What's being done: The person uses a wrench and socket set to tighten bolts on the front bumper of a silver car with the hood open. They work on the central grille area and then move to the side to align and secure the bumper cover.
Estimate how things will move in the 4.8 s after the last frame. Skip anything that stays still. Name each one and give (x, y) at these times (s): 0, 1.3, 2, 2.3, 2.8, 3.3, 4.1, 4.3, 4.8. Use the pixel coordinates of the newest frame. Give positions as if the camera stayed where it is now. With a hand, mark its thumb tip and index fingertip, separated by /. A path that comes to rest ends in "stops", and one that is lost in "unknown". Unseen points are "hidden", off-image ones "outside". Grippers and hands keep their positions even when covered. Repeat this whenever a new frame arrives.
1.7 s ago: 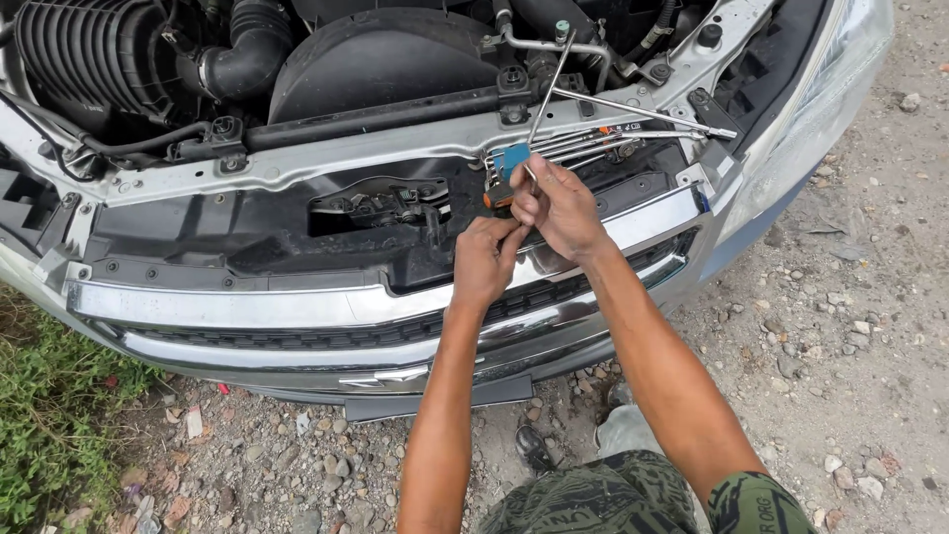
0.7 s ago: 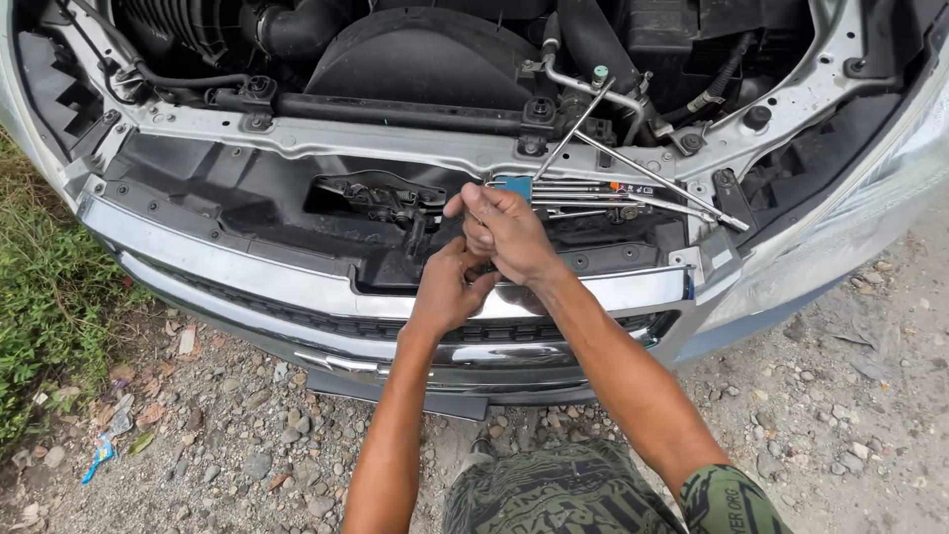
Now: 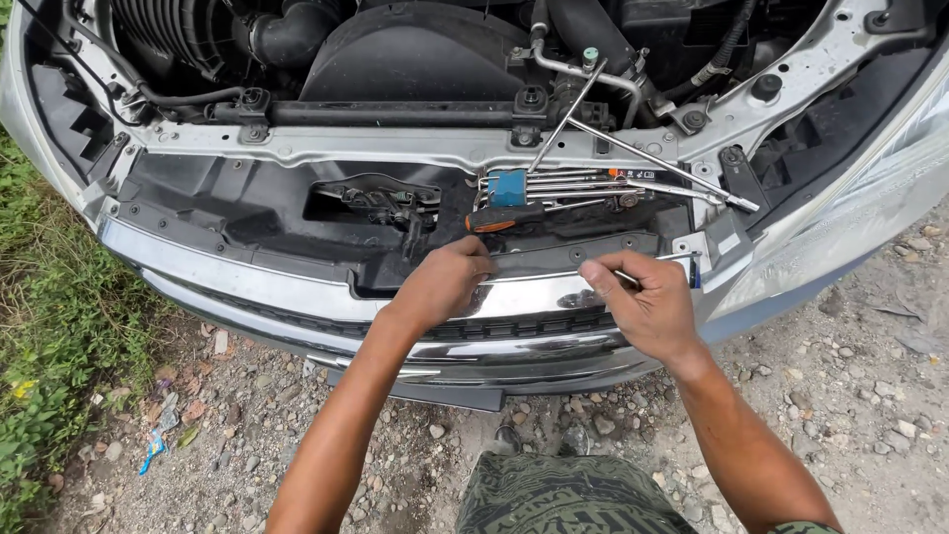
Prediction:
single silver L-shaped hex key: (626, 277) (647, 390) (650, 390) (616, 324) (480, 253) (479, 264) (480, 256) (468, 245) (452, 265)
left hand: (480, 279)/(491, 270) (490, 286)/(496, 273) (491, 271)/(492, 280) (490, 300)/(490, 273) (493, 282)/(497, 271) (484, 279)/(488, 274) stops
right hand: (589, 268)/(586, 266) (619, 388)/(618, 382) (619, 388)/(618, 383) (613, 327)/(578, 309) (483, 213)/(459, 184) (497, 232)/(490, 205) (481, 248)/(502, 229) (485, 235)/(475, 229) (444, 251)/(462, 230)

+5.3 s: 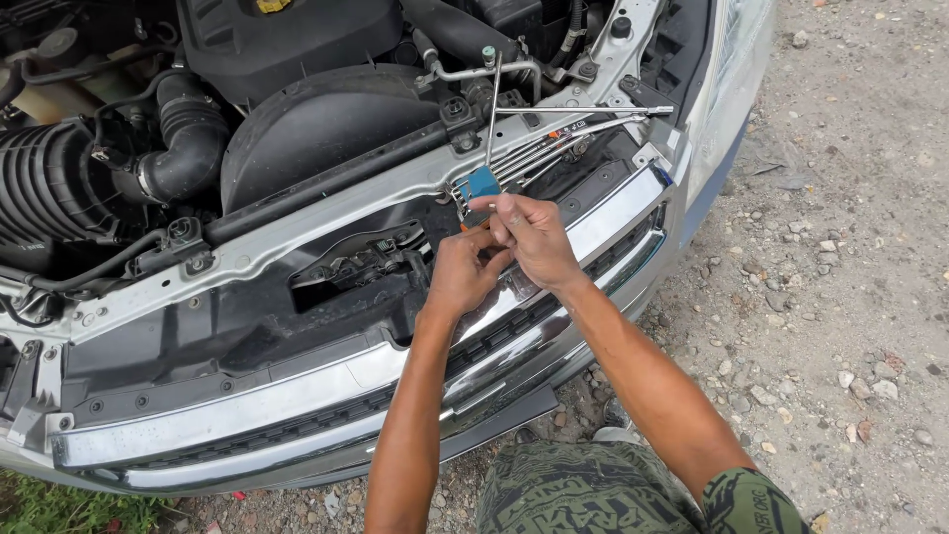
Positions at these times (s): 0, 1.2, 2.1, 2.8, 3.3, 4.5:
hex key set in blue holder: (498, 175) (518, 146) (515, 175) (514, 183) (505, 185) (497, 137)
long silver combination wrench: (608, 125) (572, 132) (541, 146) hidden hidden hidden
short silver combination wrench: hidden (538, 170) hidden (526, 190) (516, 191) (510, 193)
left hand: (513, 258)/(505, 246) (517, 157)/(496, 144) (499, 211)/(492, 199) (500, 216)/(513, 205) (497, 238)/(508, 214) (472, 155)/(473, 168)
right hand: (510, 198)/(478, 203) (574, 133)/(561, 114) (544, 137)/(533, 135) (530, 176)/(511, 171) (528, 186)/(512, 178) (547, 167)/(551, 148)

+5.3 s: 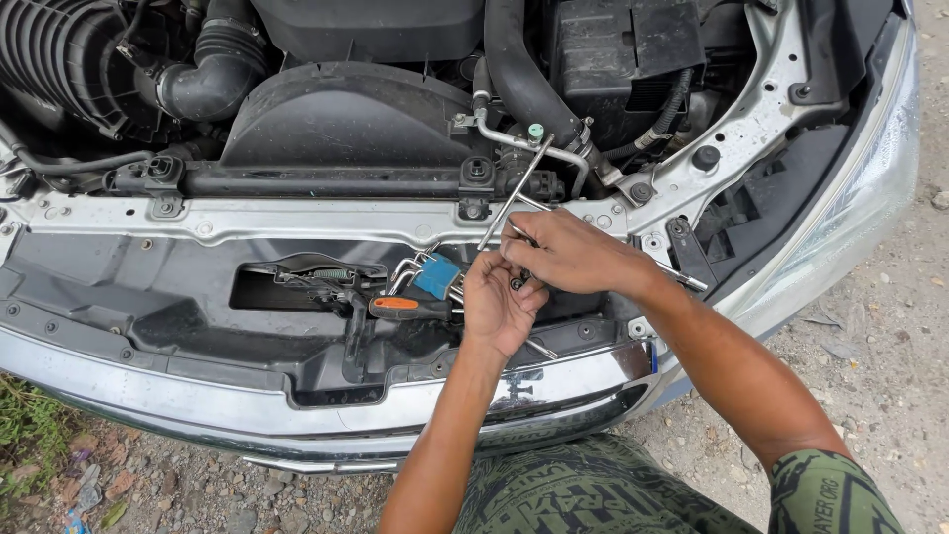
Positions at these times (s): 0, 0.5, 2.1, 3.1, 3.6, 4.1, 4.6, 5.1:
single silver L-shaped hex key: (522, 234) (489, 246) hidden hidden hidden (618, 249) (583, 229) (520, 360)
handful of small dark bolts: (519, 279) (511, 292) (481, 302) hidden hidden hidden outside outside
left hand: (497, 252)/(515, 254) (497, 257)/(524, 245) (468, 268)/(489, 269) (401, 21)/(395, 19) outside outside outside (514, 416)/(524, 394)
right hand: (513, 247)/(522, 253) (491, 255)/(509, 259) (504, 290)/(491, 245) unknown

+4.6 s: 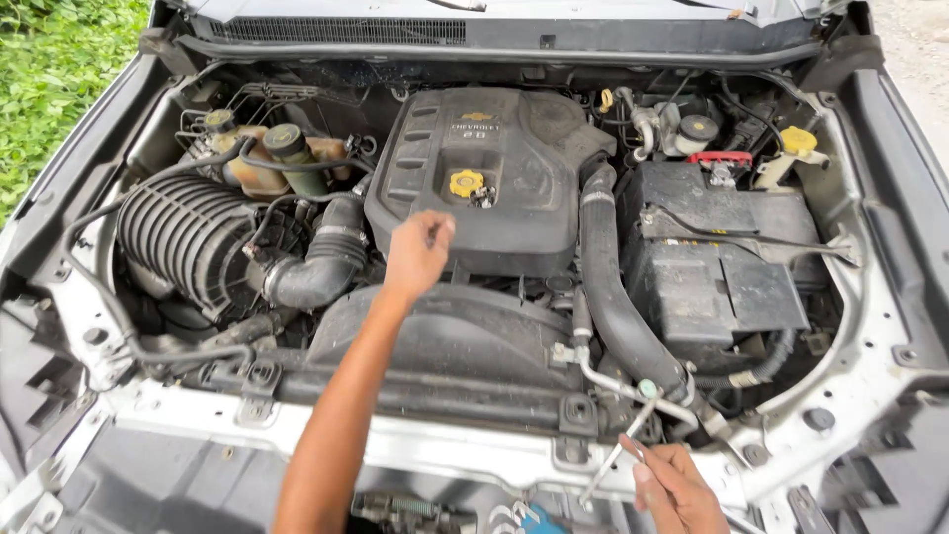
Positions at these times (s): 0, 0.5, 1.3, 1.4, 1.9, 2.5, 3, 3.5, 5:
single silver L-shaped hex key: (638, 454) outside outside outside outside outside outside outside outside
T-handle socket wrench: (704, 489) (704, 489) (704, 489) (704, 489) (704, 489) (704, 489) (704, 489) (704, 489) (644, 468)
left hand: (452, 229)/(451, 225) outside outside outside outside outside outside outside outside
right hand: (643, 477)/(630, 452) outside outside outside outside outside outside outside (681, 505)/(662, 475)

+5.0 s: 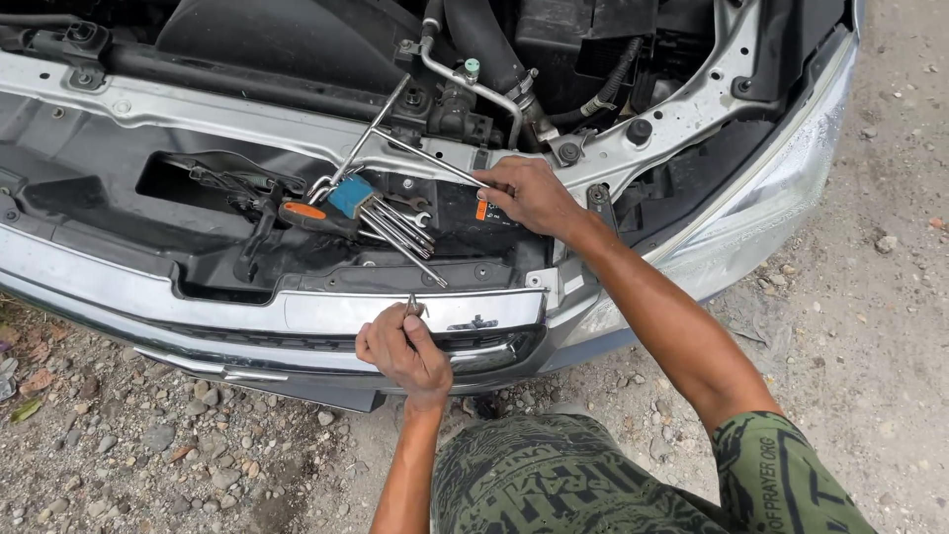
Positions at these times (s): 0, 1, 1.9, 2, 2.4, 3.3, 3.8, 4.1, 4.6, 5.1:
single silver L-shaped hex key: (414, 304) (551, 474) (275, 452) (265, 444) (249, 377) (249, 281) (231, 288) (251, 278) (256, 277) (268, 259)
left hand: (410, 320)/(413, 309) (549, 485)/(548, 462) (281, 464)/(296, 443) (268, 456)/(282, 432) (259, 403)/(271, 387) (225, 301)/(226, 284) (219, 301)/(222, 286) (230, 302)/(231, 283) (239, 298)/(237, 277) (264, 281)/(266, 263)
right hand: (482, 199)/(474, 178) (559, 475)/(542, 453) (277, 442)/(280, 432) (261, 433)/(266, 423) (249, 390)/(257, 363) (258, 318)/(267, 287) (245, 298)/(257, 276) (272, 276)/(281, 267) (282, 270)/(288, 258) (281, 257)/(285, 259)

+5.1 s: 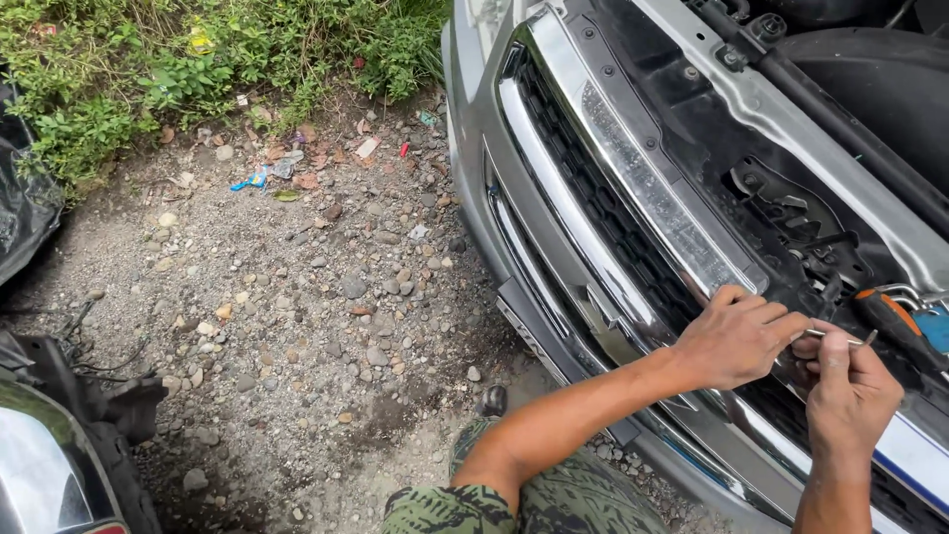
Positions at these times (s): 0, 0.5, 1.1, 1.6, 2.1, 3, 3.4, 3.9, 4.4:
single silver L-shaped hex key: (841, 337) (829, 374) outside outside outside outside outside outside outside
left hand: (787, 341)/(805, 328) (791, 372)/(804, 363) (869, 525)/(879, 520) outside outside outside (948, 439)/(945, 425) outside outside
right hand: (836, 337)/(812, 332) (809, 375)/(811, 366) outside outside outside outside outside outside outside

